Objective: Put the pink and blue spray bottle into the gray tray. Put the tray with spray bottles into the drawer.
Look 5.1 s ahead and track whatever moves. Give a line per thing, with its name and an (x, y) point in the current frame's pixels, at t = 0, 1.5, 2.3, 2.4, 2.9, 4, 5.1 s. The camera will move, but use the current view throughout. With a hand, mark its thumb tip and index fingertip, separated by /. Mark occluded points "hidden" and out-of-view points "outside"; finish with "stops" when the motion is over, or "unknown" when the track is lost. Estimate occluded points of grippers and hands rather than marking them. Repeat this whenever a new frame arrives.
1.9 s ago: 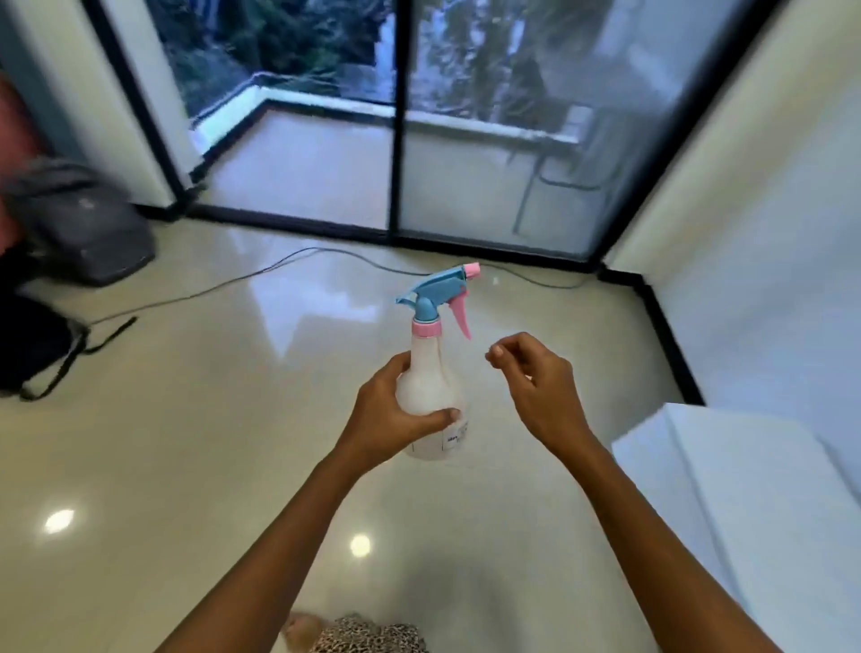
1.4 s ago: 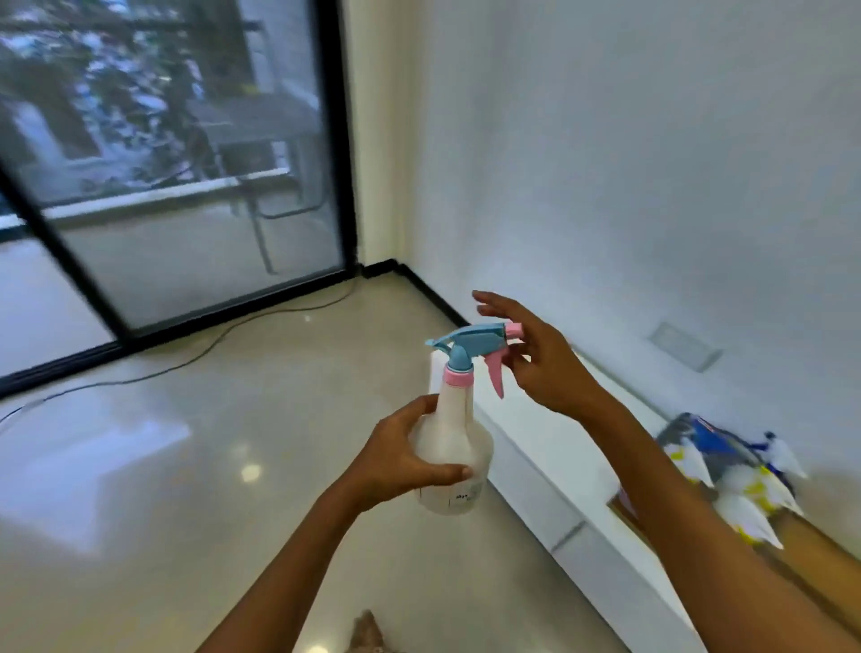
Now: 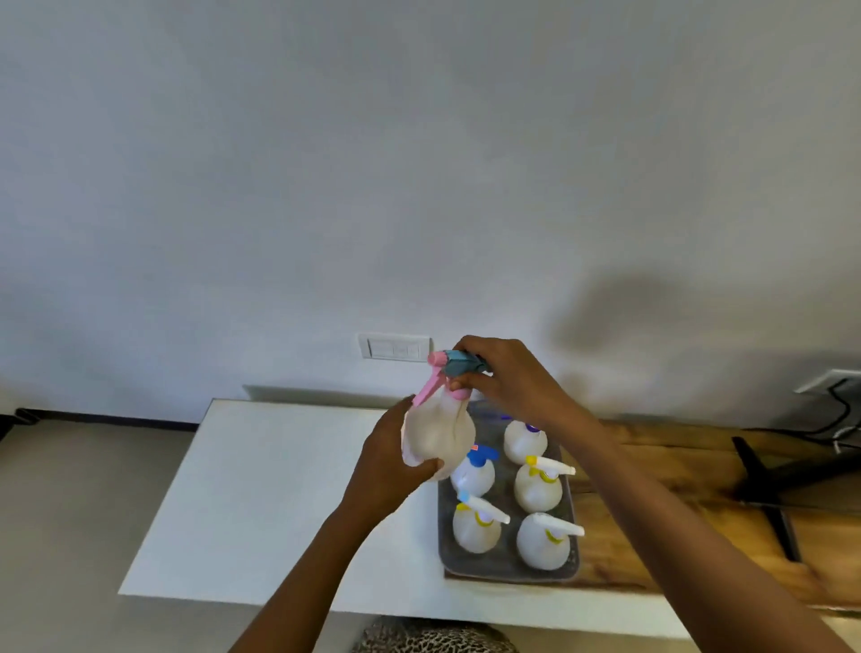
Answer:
pink and blue spray bottle: (441, 417) (472, 420) (477, 419) (477, 419) (477, 419) (387, 445) (204, 560)
gray perforated tray with spray bottles: (509, 498) (509, 498) (509, 498) (509, 498) (499, 480) (445, 484) (300, 538)
left hand: (449, 452)/(427, 398) (414, 429)/(406, 407) (473, 367)/(472, 366) (487, 359)/(483, 363) (501, 386)/(500, 391) (384, 416)/(394, 413) (183, 534)/(194, 523)
right hand: (454, 377)/(454, 367) (479, 412)/(481, 392) (530, 526)/(548, 517) (532, 546)/(545, 543) (522, 574)/(518, 565) (528, 544)/(523, 539) (378, 529)/(375, 525)

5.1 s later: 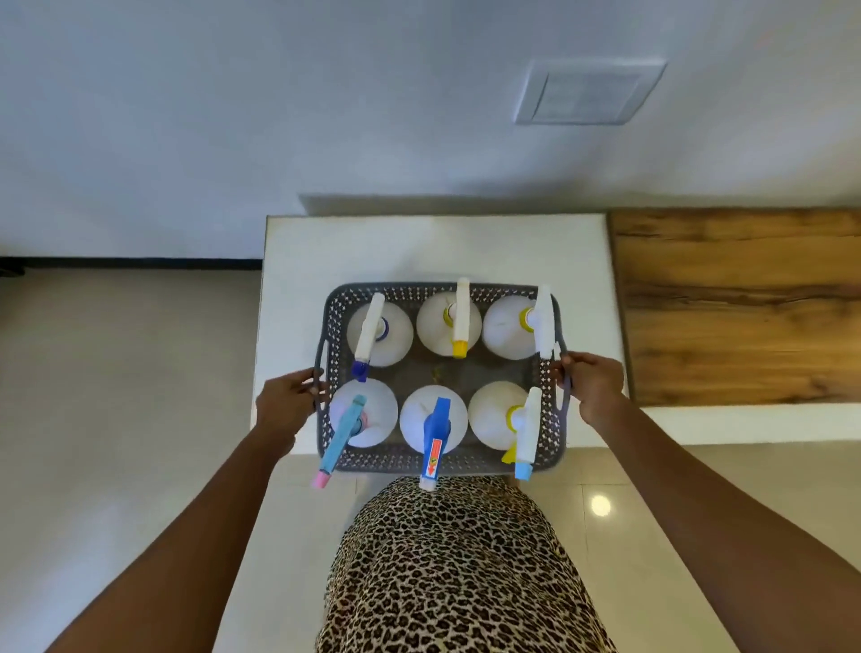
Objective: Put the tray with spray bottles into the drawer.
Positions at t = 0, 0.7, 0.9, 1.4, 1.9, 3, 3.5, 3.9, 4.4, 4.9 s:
gray perforated tray with spray bottles: (441, 378) (443, 368) (439, 353) stops
white drawer: hidden hidden hidden (429, 459) (429, 459) (437, 432) (435, 469) (437, 470) (436, 491) (436, 534)
left hand: (315, 392)/(319, 377) (320, 399)/(317, 385) (318, 459)/(319, 453) (361, 562)/(375, 562) (366, 473)/(393, 472) (350, 468)/(388, 465) (378, 522)/(374, 512) (402, 524)/(392, 479) (394, 583)/(392, 539) (405, 642)/(400, 589)
right hand: (562, 364)/(558, 360) (564, 382)/(559, 368) (566, 428)/(564, 416) (539, 535)/(526, 538) (508, 465)/(476, 468) (517, 459)/(482, 448) (477, 523)/(474, 515) (468, 514)/(480, 472) (468, 557)/(477, 517) (469, 645)/(476, 616)

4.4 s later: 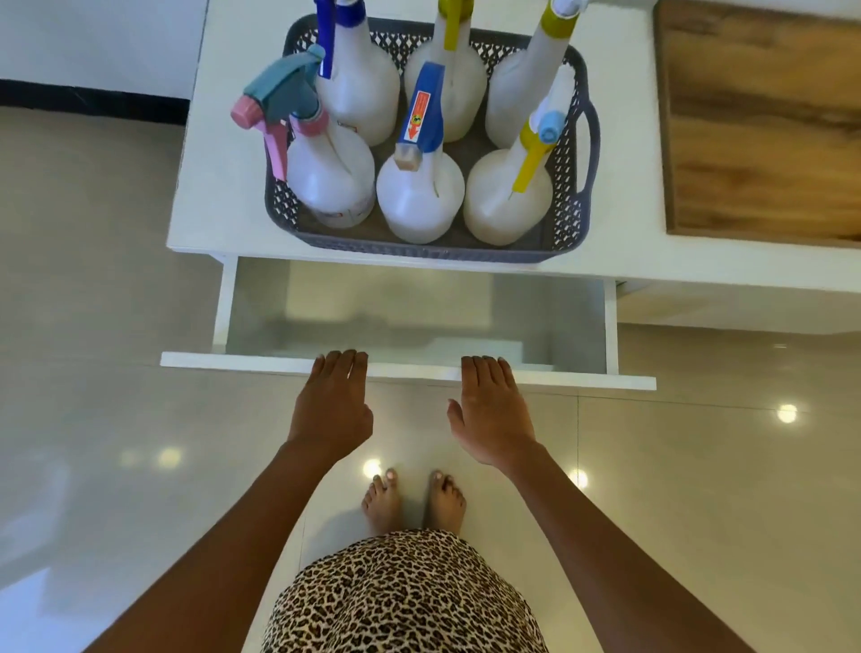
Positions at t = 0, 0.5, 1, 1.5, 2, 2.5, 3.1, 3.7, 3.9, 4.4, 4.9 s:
pink and blue spray bottle: (320, 151) (320, 151) (320, 151) (320, 151) (320, 151) (319, 163) (311, 250) (309, 454) (319, 453) (350, 425) (350, 418)
gray perforated tray with spray bottles: (430, 148) (430, 148) (430, 148) (430, 148) (430, 148) (432, 158) (434, 223) (431, 403) (425, 406) (424, 387) (417, 378)
white drawer: (414, 327) (410, 378) (409, 403) (410, 414) stops
left hand: (351, 427)/(353, 376) (361, 500)/(360, 441) (331, 571)/(356, 510) (371, 548)/(349, 473) (236, 205)/(209, 169) (279, 109)/(292, 119) (262, 183)/(275, 178) (256, 395)/(271, 376) (274, 400)/(285, 386) (317, 389)/(326, 380) (324, 384)/(325, 378)
right hand: (450, 398)/(464, 358) (442, 503)/(453, 479) (439, 567)/(448, 531) (416, 560)/(452, 508) (535, 244)/(552, 238) (601, 136)/(583, 140) (604, 208)/(591, 200) (594, 395)/(577, 382) (567, 405)/(556, 396) (533, 402)/(526, 394) (510, 394)/(512, 384)

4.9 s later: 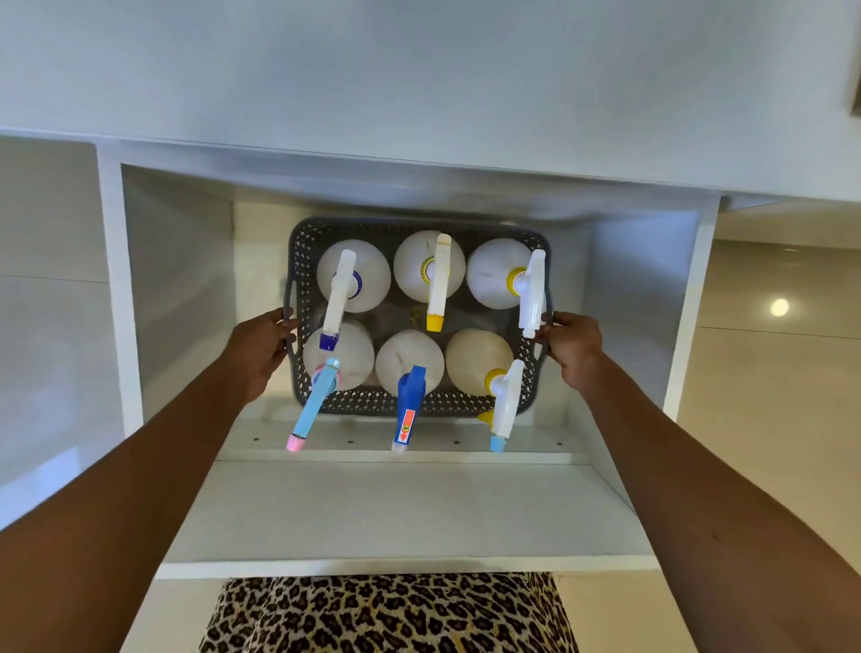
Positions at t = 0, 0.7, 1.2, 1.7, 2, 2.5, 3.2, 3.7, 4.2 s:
white drawer: (410, 370) (410, 370) (406, 372) (410, 340) (413, 303) (419, 245) (420, 205) (417, 210) (412, 189)
left hand: (294, 326)/(296, 314) (288, 484)/(285, 452) (340, 600)/(364, 540) (344, 533)/(368, 477) (347, 453)/(363, 402) (364, 301)/(374, 260) (377, 232)/(372, 163) (346, 212)/(308, 65) (298, 203)/(320, 122)
right hand: (535, 336)/(537, 321) (495, 473)/(513, 443) (460, 585)/(446, 532) (458, 490)/(445, 450) (452, 424)/(449, 387) (467, 300)/(462, 272) (489, 229)/(503, 186) (513, 232)/(557, 92) (518, 199)/(551, 104)

